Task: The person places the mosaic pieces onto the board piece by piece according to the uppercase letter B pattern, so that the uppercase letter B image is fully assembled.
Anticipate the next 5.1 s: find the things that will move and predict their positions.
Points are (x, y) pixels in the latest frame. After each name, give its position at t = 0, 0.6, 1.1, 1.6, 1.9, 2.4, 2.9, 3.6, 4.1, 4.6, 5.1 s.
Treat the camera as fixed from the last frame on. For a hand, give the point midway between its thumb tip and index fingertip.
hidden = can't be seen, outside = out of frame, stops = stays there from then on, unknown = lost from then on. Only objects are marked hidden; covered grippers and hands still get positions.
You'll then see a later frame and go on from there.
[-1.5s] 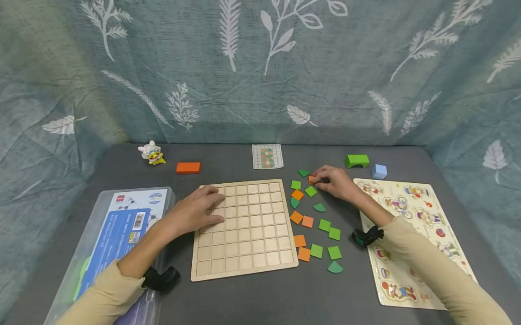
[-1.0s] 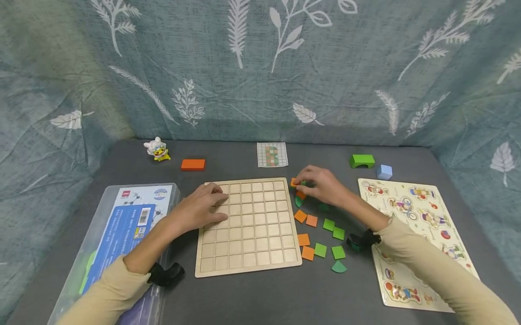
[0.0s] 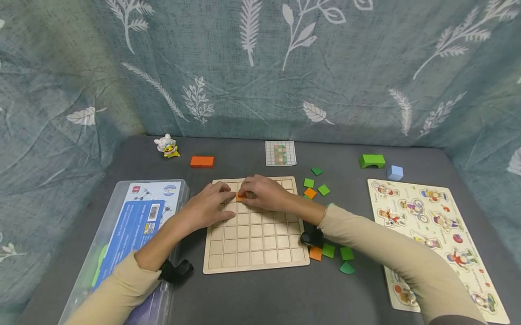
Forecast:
light green square tile: (309, 182) (309, 182) (309, 182) (309, 182) (309, 182) (309, 183) (309, 183) (289, 188) (258, 198) (253, 194) (254, 194)
right hand: (232, 199) (234, 200) (263, 190) (303, 178) (302, 182) (300, 184) (300, 184) (280, 188) (250, 197) stops

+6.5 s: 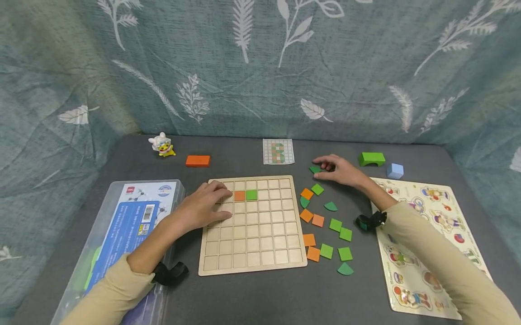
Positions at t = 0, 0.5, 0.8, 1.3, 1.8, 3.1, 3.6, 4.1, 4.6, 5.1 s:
dark green quarter-circle tile: (315, 169) (316, 169) (316, 170) (316, 170) (298, 172) (262, 193) stops
right hand: (304, 168) (303, 171) (303, 171) (303, 171) (286, 175) (251, 194) (265, 192) (307, 209) (306, 223) (305, 224)

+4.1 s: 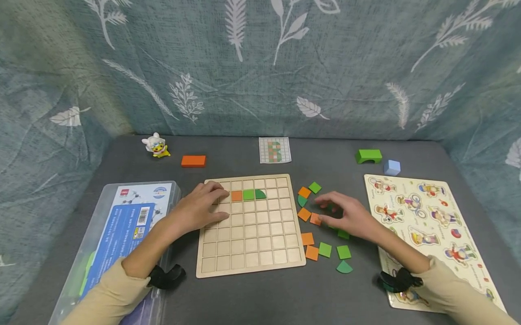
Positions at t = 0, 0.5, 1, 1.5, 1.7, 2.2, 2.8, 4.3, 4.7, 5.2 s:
orange square tile: (315, 218) (316, 219) (314, 217) (314, 211) (303, 211) hidden hidden (261, 204) stops
right hand: (304, 209) (303, 222) (302, 223) (302, 218) (291, 214) (256, 211) (251, 210) (314, 197) (316, 204) (315, 206)

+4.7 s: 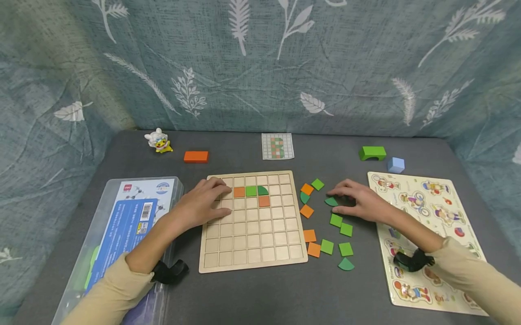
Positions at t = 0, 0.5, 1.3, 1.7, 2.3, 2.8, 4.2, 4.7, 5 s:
dark green quarter-circle tile: (331, 201) (331, 202) (290, 214) (266, 216) hidden hidden (263, 213) stops
right hand: (318, 201) (318, 203) (278, 214) (256, 216) (251, 215) (252, 210) (288, 190) (297, 188) (302, 184)

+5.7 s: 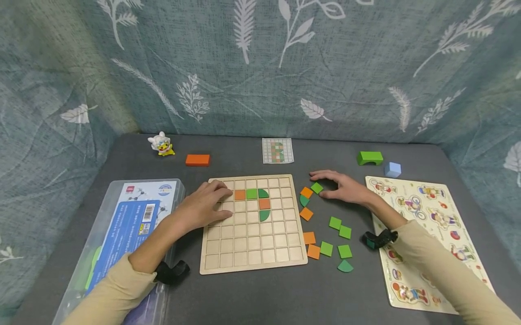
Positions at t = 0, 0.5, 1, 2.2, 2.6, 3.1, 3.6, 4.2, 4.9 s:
light green square tile: (317, 188) (316, 188) (317, 188) (258, 205) (242, 209) stops
right hand: (303, 186) (303, 187) (303, 187) (247, 206) (232, 209) (228, 208) (231, 211) (291, 189) (296, 188)

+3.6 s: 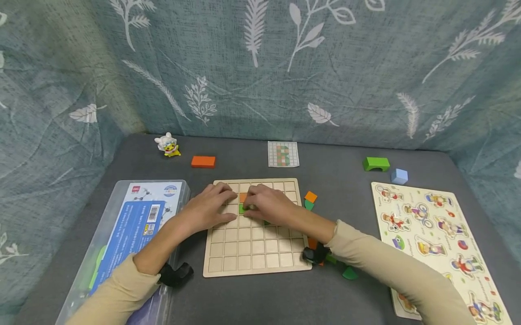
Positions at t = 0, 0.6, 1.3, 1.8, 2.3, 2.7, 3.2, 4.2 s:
orange square tile: (311, 197) (311, 197) (311, 197) (311, 198) (310, 197) (311, 197) (302, 198) (246, 220)
right hand: (236, 214) (297, 192) (302, 192) (301, 198) (301, 200) (301, 201) (290, 199) (236, 221)

